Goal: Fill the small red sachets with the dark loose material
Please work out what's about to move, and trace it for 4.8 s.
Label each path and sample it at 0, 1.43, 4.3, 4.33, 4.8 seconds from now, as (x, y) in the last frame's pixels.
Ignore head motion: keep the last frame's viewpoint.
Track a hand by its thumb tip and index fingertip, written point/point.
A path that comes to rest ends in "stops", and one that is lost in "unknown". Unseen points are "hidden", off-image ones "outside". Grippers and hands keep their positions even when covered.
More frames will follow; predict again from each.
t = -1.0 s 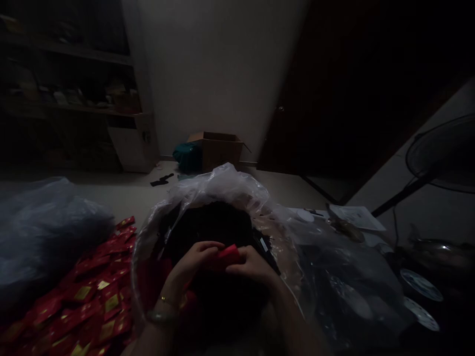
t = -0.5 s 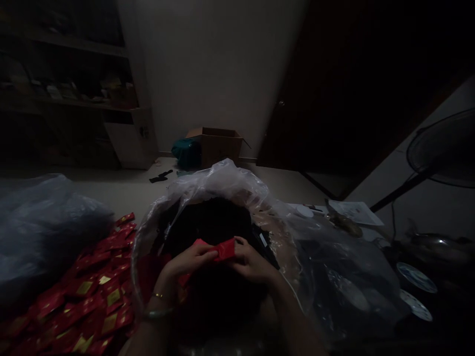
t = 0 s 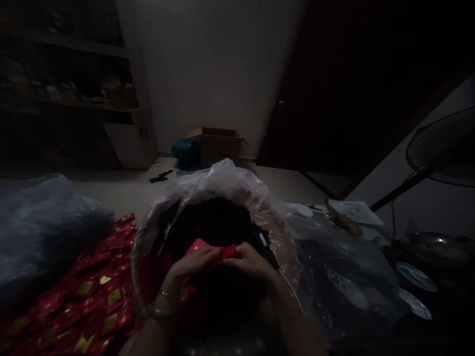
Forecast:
small red sachet: (226, 253) (224, 249) (211, 244) stops
left hand: (223, 249)/(226, 259) (224, 247)/(227, 255) (210, 231)/(218, 229) (210, 231)/(218, 229) (213, 235)/(215, 231)
right hand: (221, 261)/(221, 267) (232, 237)/(222, 255) (217, 227)/(213, 225) (215, 231)/(212, 227) (217, 237)/(219, 234)

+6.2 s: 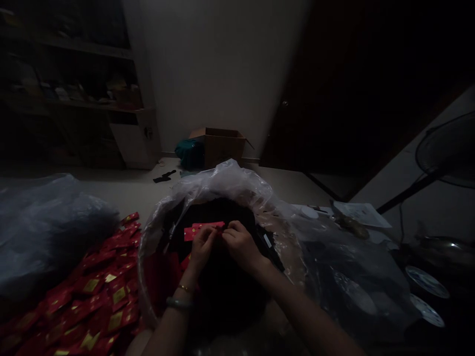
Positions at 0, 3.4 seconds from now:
left hand: (217, 231)/(217, 236) (224, 243)/(221, 253)

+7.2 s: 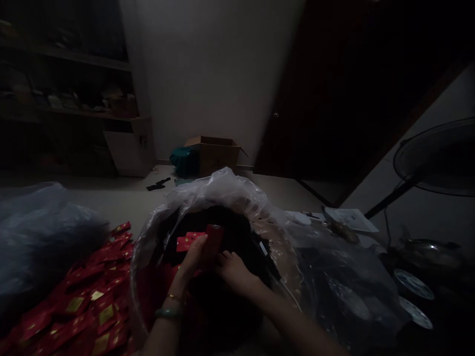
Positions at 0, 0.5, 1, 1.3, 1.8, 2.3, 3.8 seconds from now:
right hand: (218, 282)/(213, 269) (240, 274)/(237, 252) (253, 285)/(254, 252) (248, 260)/(245, 245) (248, 240)/(248, 235) (225, 240)/(223, 234) (222, 239)/(224, 241)

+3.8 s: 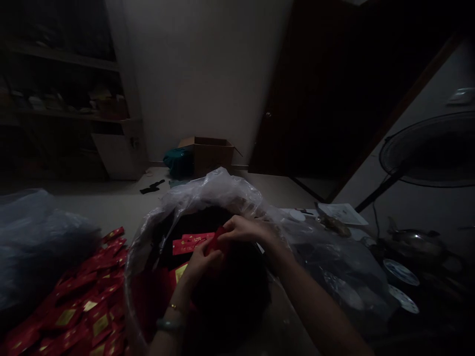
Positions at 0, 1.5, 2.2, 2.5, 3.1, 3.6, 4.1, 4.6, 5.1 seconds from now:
small red sachet: (216, 243) (211, 253) (216, 251) (216, 251) (213, 250) (214, 259) (212, 260) (220, 260) (222, 258)
left hand: (222, 250)/(219, 238) (211, 237)/(218, 240) (209, 238)/(215, 240) (210, 239)/(216, 243) (210, 239)/(217, 242) (211, 241)/(217, 248) unknown
right hand: (219, 241)/(221, 243) (205, 249)/(211, 256) (233, 265)/(226, 257) (236, 250)/(230, 248) (222, 240)/(218, 231) (218, 257)/(219, 252) (219, 257)/(217, 249) (223, 248)/(226, 251) (223, 255)/(228, 258)

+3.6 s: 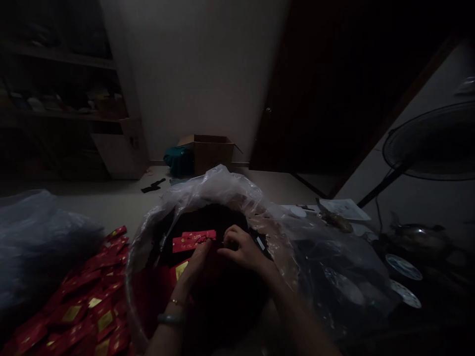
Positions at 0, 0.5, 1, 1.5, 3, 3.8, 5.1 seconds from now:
right hand: (217, 254)/(218, 249) (218, 254)/(216, 247) (222, 245)/(225, 248) (223, 252)/(228, 255) (223, 251)/(223, 255) (218, 258)/(223, 261) (221, 255)/(218, 238)

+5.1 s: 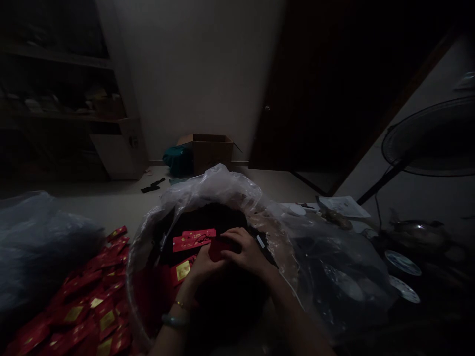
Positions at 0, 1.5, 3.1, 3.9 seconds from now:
small red sachet: (218, 250) (219, 253) (222, 261) (218, 261)
left hand: (230, 258)/(228, 250) (231, 258)/(230, 256) (220, 244)/(232, 256) unknown
right hand: (221, 254)/(218, 237) (223, 252)/(224, 244) (222, 261)/(219, 259) (218, 267)/(217, 258)

